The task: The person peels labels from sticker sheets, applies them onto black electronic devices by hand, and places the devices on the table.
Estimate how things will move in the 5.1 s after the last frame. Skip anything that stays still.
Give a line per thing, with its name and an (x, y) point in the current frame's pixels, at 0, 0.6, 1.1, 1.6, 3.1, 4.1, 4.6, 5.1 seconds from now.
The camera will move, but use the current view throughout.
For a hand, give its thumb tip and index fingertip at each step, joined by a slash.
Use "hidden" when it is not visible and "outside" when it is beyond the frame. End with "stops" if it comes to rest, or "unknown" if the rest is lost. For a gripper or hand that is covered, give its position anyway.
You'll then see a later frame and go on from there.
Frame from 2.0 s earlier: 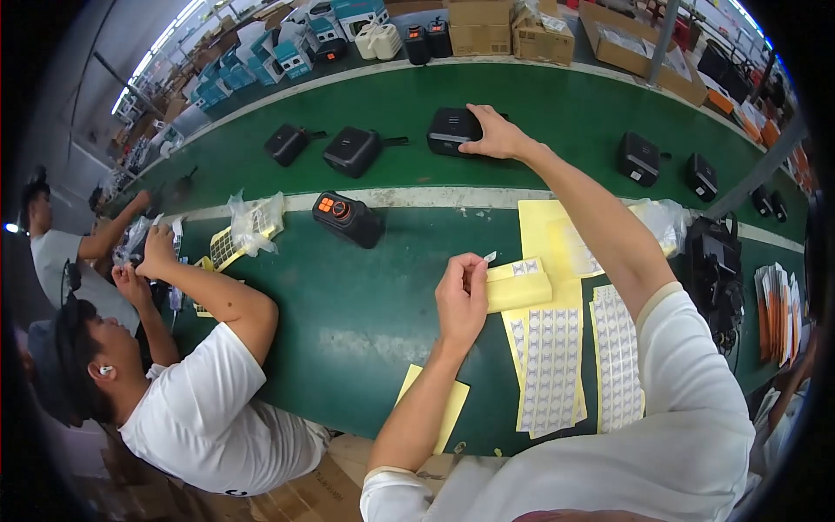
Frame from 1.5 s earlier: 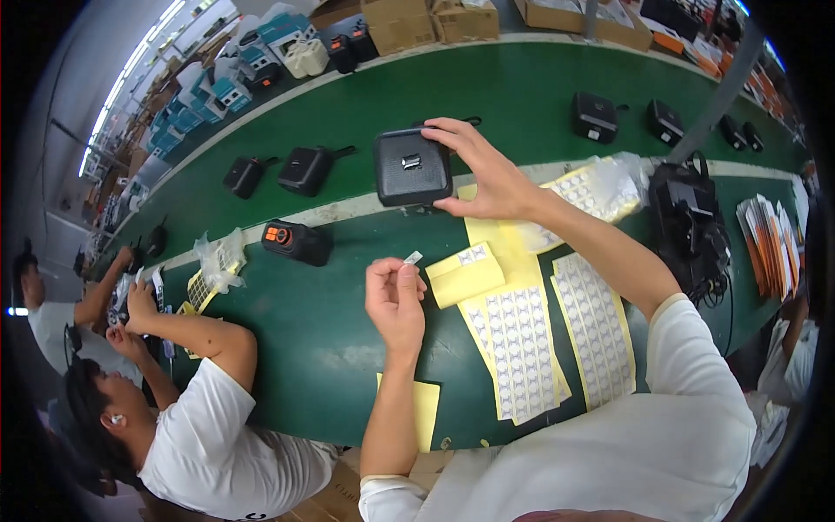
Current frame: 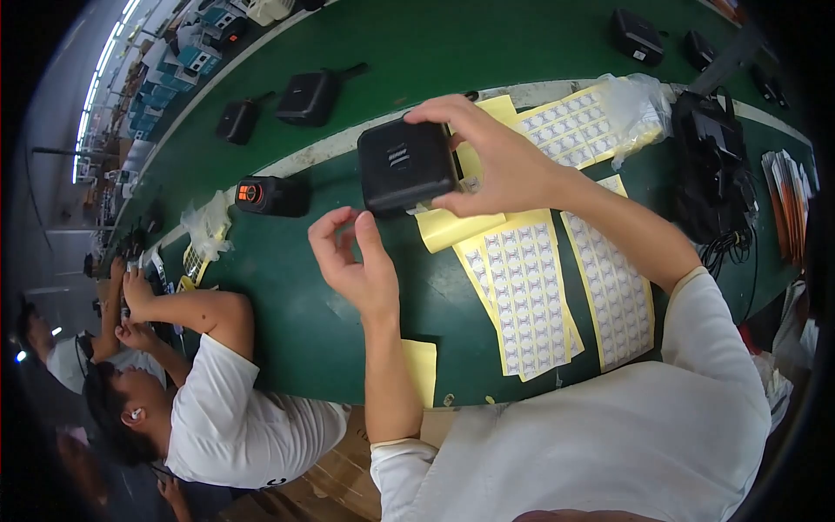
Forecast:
black portable speaker: (406, 164) (397, 203) (390, 195) (395, 194) (394, 191) (419, 192) (502, 17) (535, 20)
black portable speaker: (308, 98) (308, 98) (308, 98) (308, 98) (308, 98) (308, 98) (308, 98) (438, 42)
curled yellow sticker sheet: (454, 227) (454, 227) (454, 227) (454, 227) (454, 227) (454, 227) (467, 211) (475, 212)
small white label: (420, 209) hidden hidden hidden hidden hidden (515, 40) (524, 41)
left hand: (364, 213)/(346, 211) (385, 217)/(342, 175) (411, 222)/(334, 195) (420, 222)/(342, 198) (419, 222)/(345, 197) (398, 213)/(352, 176) (444, 203)/(437, 190) (451, 207)/(443, 191)
right hand: (445, 195)/(417, 119) (452, 227)/(406, 176) (432, 209)/(418, 188) (433, 206)/(431, 190) (436, 206)/(446, 196) (470, 206)/(411, 137) (525, 39)/outside (461, 64)/(468, 11)

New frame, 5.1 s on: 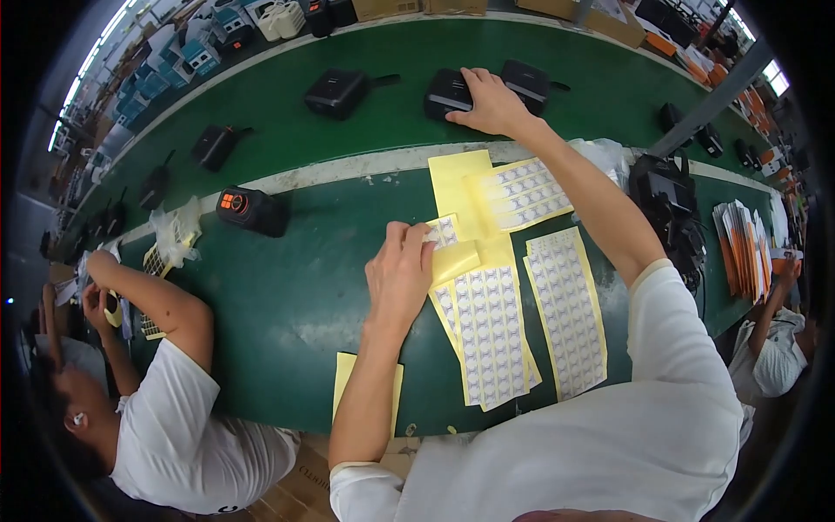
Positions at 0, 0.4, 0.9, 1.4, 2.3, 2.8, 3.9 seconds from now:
black portable speaker: (451, 95) (468, 96) (421, 169) (388, 215) (417, 160) (564, 103) (564, 103)
curled yellow sticker sheet: (450, 251) (450, 249) (440, 245) (440, 245) (440, 245) (430, 251) (410, 264)
small white label: (529, 104) (563, 110) (631, 128) stops
small white label: (432, 235) (437, 239) (396, 227) (392, 239) (418, 184) (560, 118) (560, 118)
left hand: (428, 244)/(423, 229) (427, 242)/(422, 236) (382, 226)/(381, 229) (387, 234)/(383, 237) (366, 229)/(355, 228) (408, 242)/(400, 232) (383, 237)/(377, 235)
right hand: (450, 117)/(466, 69) (465, 117)/(476, 67) (426, 176)/(415, 127) (411, 230)/(395, 165) (433, 179)/(433, 114) (449, 159)/(438, 116) (406, 254)/(400, 226)

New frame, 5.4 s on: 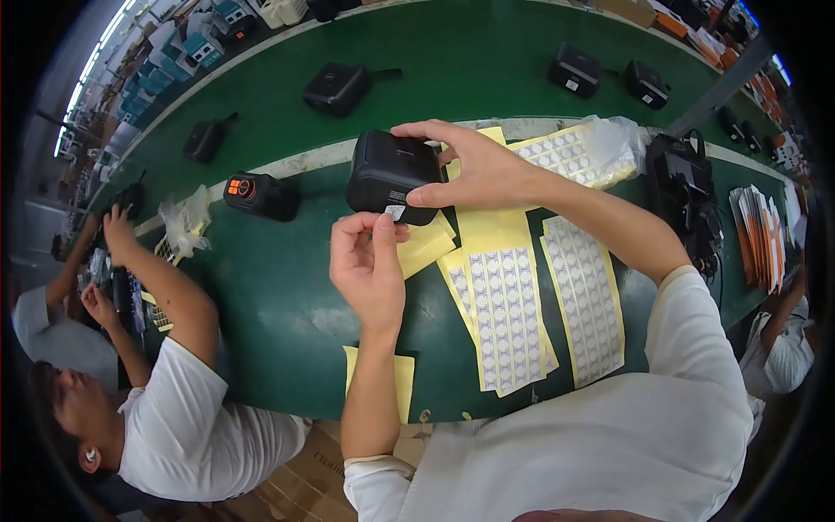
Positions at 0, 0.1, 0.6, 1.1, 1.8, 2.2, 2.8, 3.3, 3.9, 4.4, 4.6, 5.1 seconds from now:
black portable speaker: (394, 176) (394, 178) (439, 83) (534, 61) stops
black portable speaker: (335, 87) (335, 87) (335, 87) (335, 87) (335, 87) (335, 87) (335, 87) (428, 65) (362, 183) (362, 186) (360, 188) (439, 78)
curled yellow sticker sheet: (425, 244) (425, 244) (425, 244) (429, 235) (444, 227) (443, 228) (417, 237) (417, 237) (417, 237) (417, 237) (417, 237) (417, 230)
small white label: (394, 213) (393, 212) (436, 113) (528, 79) stops
small white label: hidden hidden hidden hidden hidden (414, 201) (363, 204) (354, 211) (365, 218) (362, 220) (362, 223) (433, 99)
left hand: (387, 217)/(384, 219) (387, 217)/(382, 219) (385, 218)/(368, 205) (396, 221)/(392, 228) (395, 216)/(402, 224) (374, 219)/(371, 215) (348, 214)/(355, 213) (352, 211)/(361, 211) (361, 219)/(365, 217) (357, 219)/(362, 219) (362, 219)/(360, 224) (396, 227)/(385, 205)
right hand: (419, 203)/(398, 134) (418, 204)/(398, 135) (454, 104)/(445, 49) (421, 230)/(419, 209) (427, 202)/(431, 205) (426, 209)/(435, 209) (430, 142)/(430, 98) (441, 82)/(448, 40) (405, 199)/(396, 144) (407, 208)/(397, 146) (411, 211)/(399, 145) (451, 98)/(456, 58)

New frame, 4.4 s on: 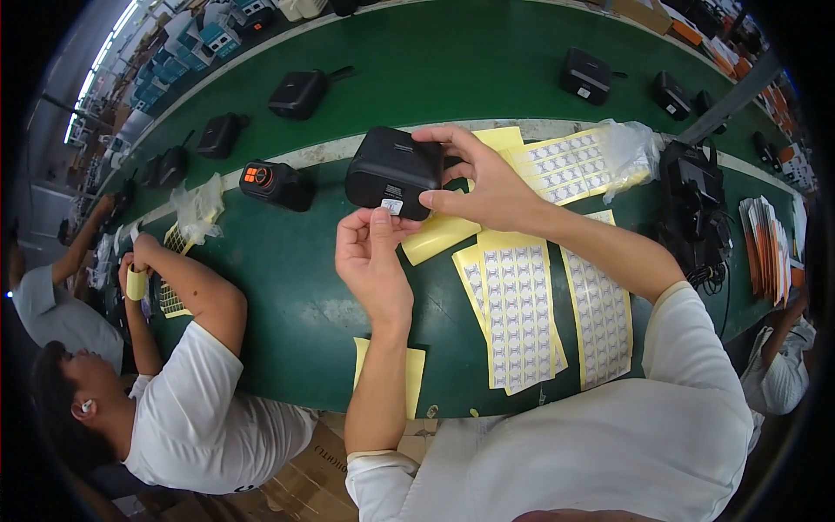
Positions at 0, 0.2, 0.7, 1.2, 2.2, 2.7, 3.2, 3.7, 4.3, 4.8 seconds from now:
black portable speaker: (394, 172) (395, 173) (462, 75) (639, 88) stops
black portable speaker: (298, 94) (298, 94) (298, 94) (298, 94) (340, 77) (349, 76) (374, 159) (391, 176) (413, 112) (522, 67)
small white label: (391, 206) (391, 210) (455, 96) (638, 103) stops
small white label: hidden hidden hidden (404, 200) (370, 196) (362, 204) (367, 207) (390, 213) (410, 141) (517, 85)
left hand: (377, 210)/(382, 211) (381, 211)/(379, 216) (414, 220)/(404, 198) (401, 210)/(393, 203) (373, 206)/(372, 202) (375, 204)/(374, 203) (366, 212)/(371, 212) (380, 213)/(383, 214) (361, 207)/(360, 209) (417, 224)/(408, 214)
right hand: (427, 201)/(419, 139) (431, 205)/(421, 139) (471, 96)/(477, 56) (423, 197)/(426, 195) (357, 105)/(372, 55) (366, 85)/(371, 46) (408, 169)/(405, 123) (414, 198)/(415, 141) (428, 134)/(437, 77) (427, 170)/(412, 135)

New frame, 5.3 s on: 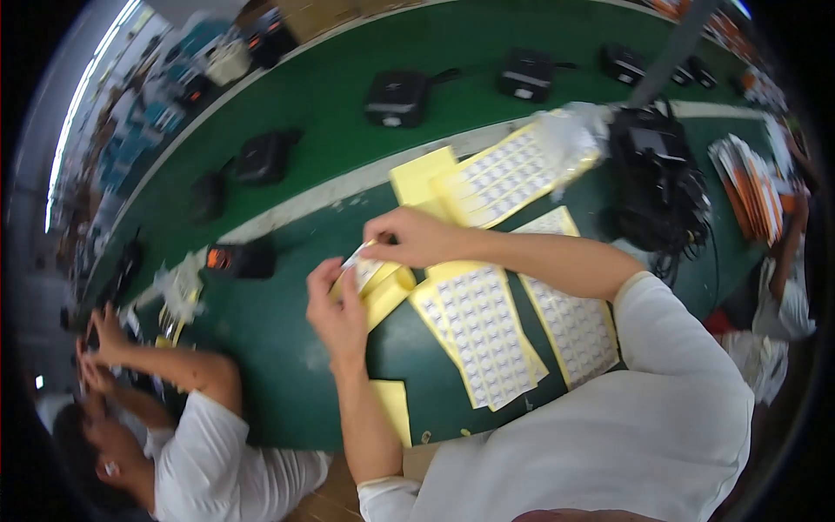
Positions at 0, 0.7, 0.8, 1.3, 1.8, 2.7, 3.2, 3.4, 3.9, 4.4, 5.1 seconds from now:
black portable speaker: (264, 158) (264, 158) (264, 158) (291, 141) (309, 220) (300, 259) (334, 129) (337, 136) stops
black portable speaker: (209, 196) (209, 196) (209, 196) (209, 196) (209, 196) (209, 196) (209, 196) (209, 196) (209, 196) (209, 196) (292, 145)
curled yellow sticker sheet: (378, 284) (369, 290) (369, 290) (369, 290) (369, 290) (369, 290) (369, 280) (365, 290) (365, 287) (368, 282) (349, 295)
small white label: (350, 262) (318, 262) (317, 262) (311, 267) (294, 282) (314, 281) (342, 148) stops
left hand: (346, 270)/(339, 261) (310, 274)/(312, 272) (313, 272)/(314, 269) (319, 269)/(318, 269) (301, 282)/(307, 279) (319, 275)/(316, 281) (368, 280)/(345, 260) (340, 275)/(328, 264) (338, 271)/(329, 270) (342, 272)/(335, 271) (320, 273)/(319, 271)
right hand: (365, 257)/(378, 254) (352, 214)/(337, 191) (329, 186)/(322, 161) (292, 164)/(290, 110) (319, 230)/(314, 174) (339, 262)/(328, 197) (352, 140)/(354, 88) (344, 215)/(324, 184) (356, 256)/(363, 256) (362, 255)/(365, 252) (307, 151)/(300, 101)

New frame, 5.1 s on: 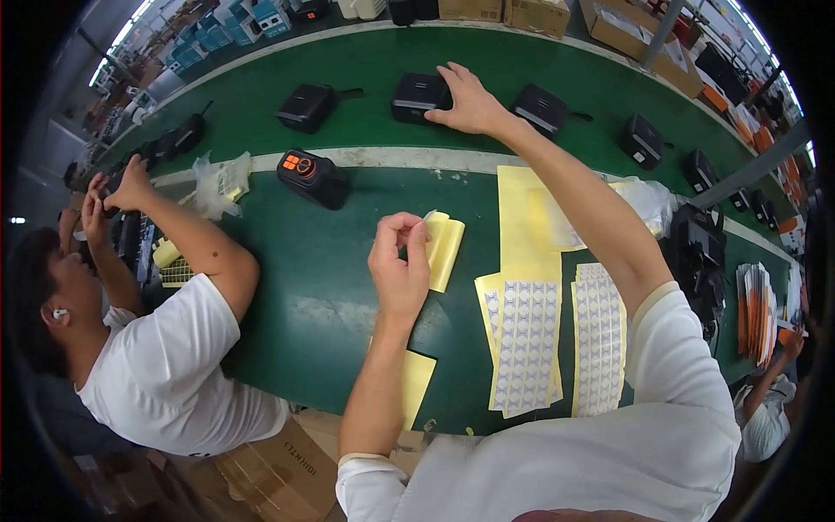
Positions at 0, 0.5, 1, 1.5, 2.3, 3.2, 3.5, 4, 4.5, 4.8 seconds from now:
black portable speaker: (420, 99) (429, 119) (429, 189) (429, 192) (531, 103) stops
curled yellow sticker sheet: (442, 251) (442, 251) (442, 251) (442, 251) (443, 246) (458, 244) (464, 243) (466, 249) stops
small white label: (429, 215) (410, 210) (422, 216) (421, 221) (516, 117) stops
left hand: (416, 224)/(414, 222) (397, 217)/(402, 217) (412, 219)/(413, 222) (416, 222)/(408, 227) (431, 234)/(423, 214) (439, 230)/(433, 226) (429, 225)/(427, 231) (440, 233)/(436, 237) (438, 230)/(436, 239) (443, 236)/(439, 233)
right hand: (431, 112)/(444, 65) (445, 134)/(452, 91) (444, 202)/(446, 155) (445, 211)/(448, 156) (449, 221)/(438, 198) (462, 229)/(458, 216) (473, 232)/(457, 201) (463, 219)/(461, 225) (464, 223)/(463, 225) (462, 229)/(462, 233)

